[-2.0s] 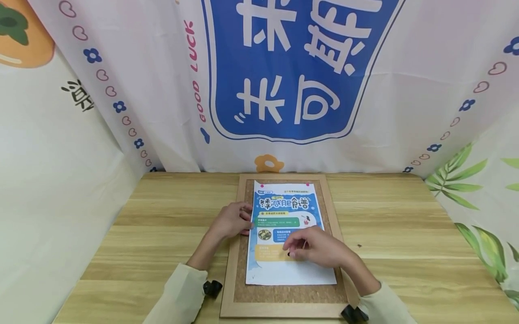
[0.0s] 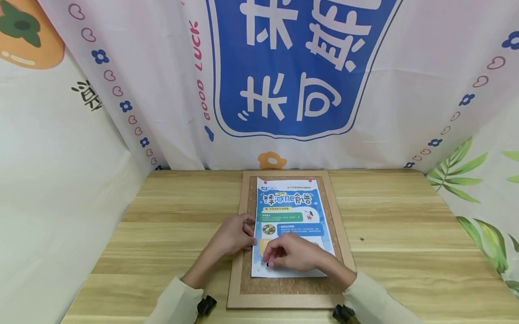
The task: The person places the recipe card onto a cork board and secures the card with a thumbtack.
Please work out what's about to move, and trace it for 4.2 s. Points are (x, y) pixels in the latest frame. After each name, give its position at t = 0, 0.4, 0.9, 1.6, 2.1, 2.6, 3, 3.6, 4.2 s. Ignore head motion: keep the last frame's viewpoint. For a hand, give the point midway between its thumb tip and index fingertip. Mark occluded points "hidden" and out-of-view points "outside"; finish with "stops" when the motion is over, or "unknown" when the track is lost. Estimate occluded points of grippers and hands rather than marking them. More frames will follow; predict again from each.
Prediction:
right hand: (260, 265) (256, 267) (253, 269) (255, 267) (257, 263) (256, 264) (256, 264) (254, 267) (273, 261)

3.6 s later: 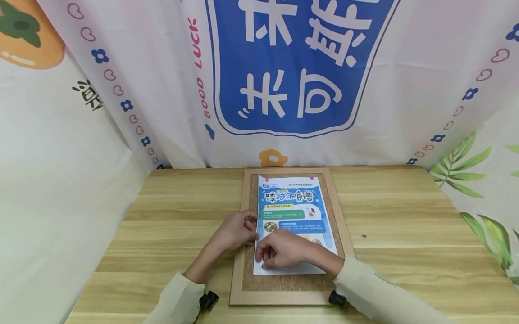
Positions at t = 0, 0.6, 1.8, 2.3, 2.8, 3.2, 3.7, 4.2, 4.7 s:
right hand: (255, 264) (274, 259) (335, 235) (348, 227) (352, 227) (350, 227) (352, 232) (358, 236) (363, 242)

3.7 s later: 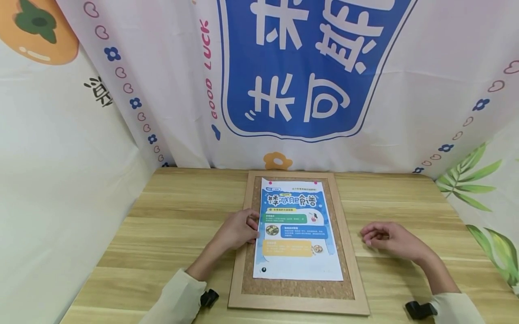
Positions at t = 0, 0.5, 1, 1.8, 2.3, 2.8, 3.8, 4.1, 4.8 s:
purple thumbtack: hidden hidden hidden hidden hidden (363, 244) (349, 244) (343, 248) (337, 257)
right hand: (355, 239) (361, 243) (366, 250) (363, 250) (358, 246) (353, 244) (340, 242) (335, 246) (330, 256)

